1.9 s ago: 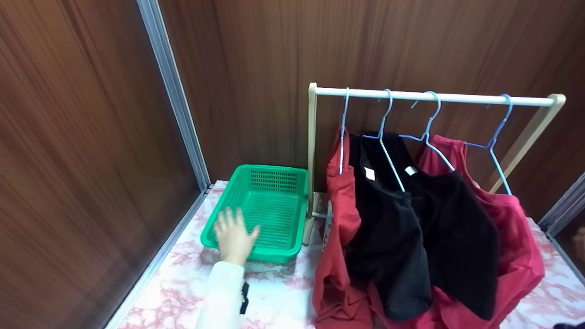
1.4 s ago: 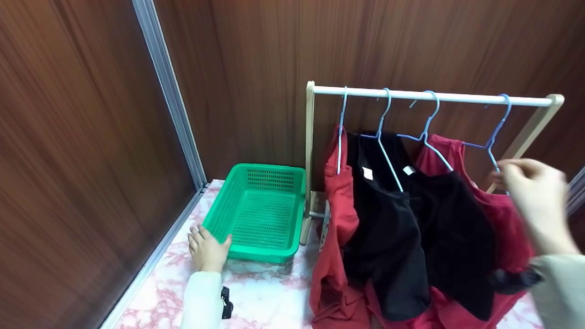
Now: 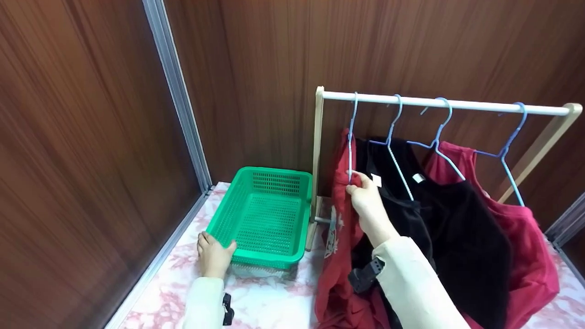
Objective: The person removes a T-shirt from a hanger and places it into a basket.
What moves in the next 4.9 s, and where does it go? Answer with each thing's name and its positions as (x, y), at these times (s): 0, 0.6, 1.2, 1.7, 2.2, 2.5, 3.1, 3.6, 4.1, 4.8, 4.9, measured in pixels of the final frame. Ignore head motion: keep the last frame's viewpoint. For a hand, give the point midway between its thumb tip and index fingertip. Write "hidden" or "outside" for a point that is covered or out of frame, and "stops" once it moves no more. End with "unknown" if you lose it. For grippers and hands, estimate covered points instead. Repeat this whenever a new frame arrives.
dark red printed T-shirt: (340, 242) (347, 233) (347, 229) (349, 231) (348, 246) (352, 251) (357, 257) (359, 258) (357, 255) (354, 259) (354, 260)
blue wire hanger: (350, 142) (356, 142) (360, 136) (370, 144) (368, 173) (374, 192) (377, 199) (384, 209) (380, 214) (361, 214) (359, 215)
left hand: (223, 233) (224, 233) (223, 234) (224, 234) (224, 234) (224, 234) (240, 221) (294, 198) (340, 197) (352, 206) (350, 207)
right hand: (352, 178) (367, 171) (372, 169) (378, 181) (380, 213) (386, 230) (394, 235) (400, 244) (399, 249) (385, 247) (383, 248)

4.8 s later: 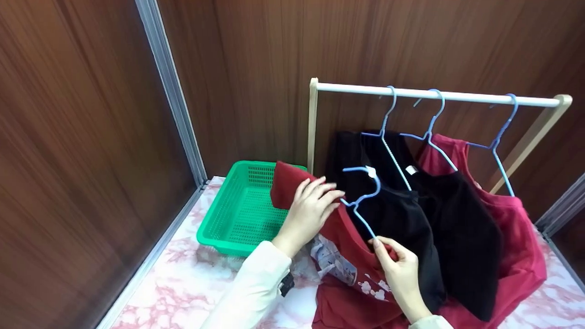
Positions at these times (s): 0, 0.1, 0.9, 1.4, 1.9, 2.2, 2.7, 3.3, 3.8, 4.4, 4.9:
dark red printed T-shirt: (347, 251) (348, 252) (344, 255) (343, 256) (343, 257) (343, 259) (344, 264) (342, 269) (341, 268) (343, 273) (343, 274)
blue wire hanger: (355, 207) (353, 208) (353, 222) (361, 228) (362, 235) (365, 237) (369, 240) (369, 246) (374, 244) (376, 236) (376, 233)
left hand: (345, 197) (343, 198) (345, 211) (334, 201) (323, 190) (308, 191) (292, 193) (283, 194) (279, 198) (287, 210) (302, 209)
right hand: (378, 237) (376, 238) (354, 214) (362, 225) (363, 232) (368, 234) (371, 240) (368, 245) (374, 244) (380, 236) (378, 232)

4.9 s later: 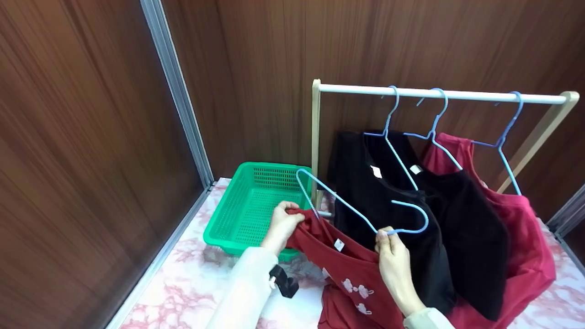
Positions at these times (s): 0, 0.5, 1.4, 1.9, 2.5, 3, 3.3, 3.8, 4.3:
dark red printed T-shirt: (347, 274) (353, 275) (355, 279) (350, 281) (347, 286) (343, 279) (344, 279) (340, 284) (339, 289)
blue wire hanger: (380, 233) (388, 226) (374, 215) (359, 212) (362, 198) (359, 179) (355, 174) (361, 167) (361, 156)
left hand: (306, 209) (325, 220) (359, 248) (351, 243) (355, 253) (350, 266) (349, 273) (331, 267) (331, 280)
right hand: (383, 232) (392, 225) (375, 214) (358, 220) (362, 211) (358, 190) (358, 184) (361, 177) (362, 168)

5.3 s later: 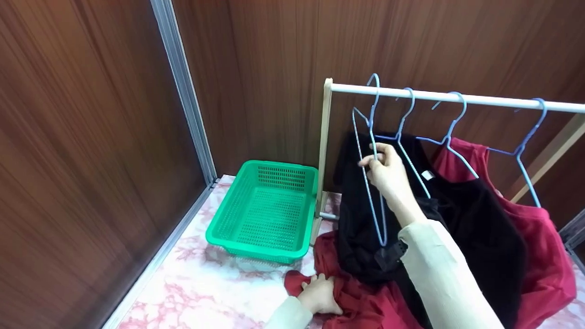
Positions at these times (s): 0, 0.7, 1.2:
dark red printed T-shirt: (344, 294) (340, 292) (339, 274)
blue wire hanger: (371, 131) (359, 138) (360, 137)
left hand: (343, 295) (342, 280) (333, 253)

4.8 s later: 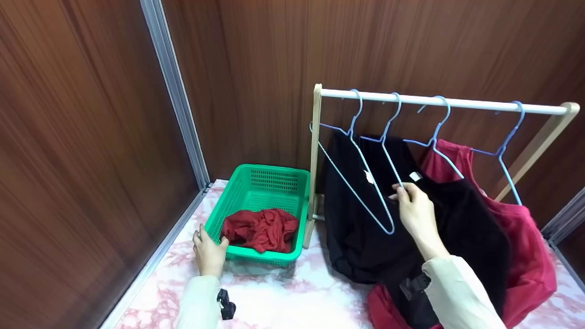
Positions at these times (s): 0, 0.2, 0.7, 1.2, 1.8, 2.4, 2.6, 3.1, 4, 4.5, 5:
black T-shirt: (372, 219) (372, 219) (372, 219) (371, 219) (371, 218) (372, 214) (374, 216) (380, 225) (389, 244) (389, 246) (390, 251)
blue wire hanger: (382, 143) (382, 143) (382, 143) (383, 141) (386, 139) (391, 135) (395, 137) (409, 151) (421, 190) (424, 198) (426, 206)
right hand: (401, 184) (400, 183) (402, 174) (397, 165) (399, 163) (404, 161) (406, 163) (421, 179) (425, 212) (426, 206) (426, 213)

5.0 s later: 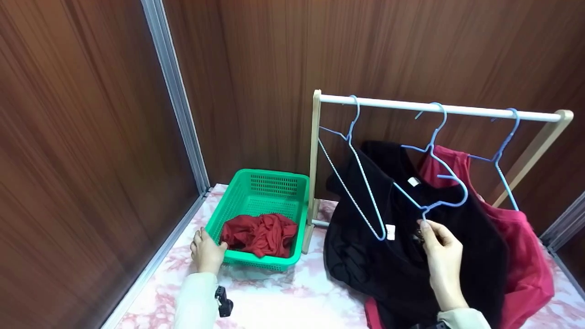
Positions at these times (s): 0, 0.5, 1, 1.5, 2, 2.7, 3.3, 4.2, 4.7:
black T-shirt: (388, 256) (388, 263) (383, 267) (374, 269) (372, 271) (368, 266) (367, 269) (371, 274) (359, 277)
blue wire hanger: (424, 210) (427, 224) (419, 234) (404, 242) (399, 244) (410, 251) (411, 253) (406, 234) (401, 233)
left hand: (217, 232) (246, 220) (295, 217) (330, 217) (344, 226) (307, 202) (296, 203) (316, 216) (357, 239)
right hand: (424, 218) (424, 219) (417, 231) (403, 239) (399, 243) (408, 248) (412, 251) (406, 229) (402, 229)

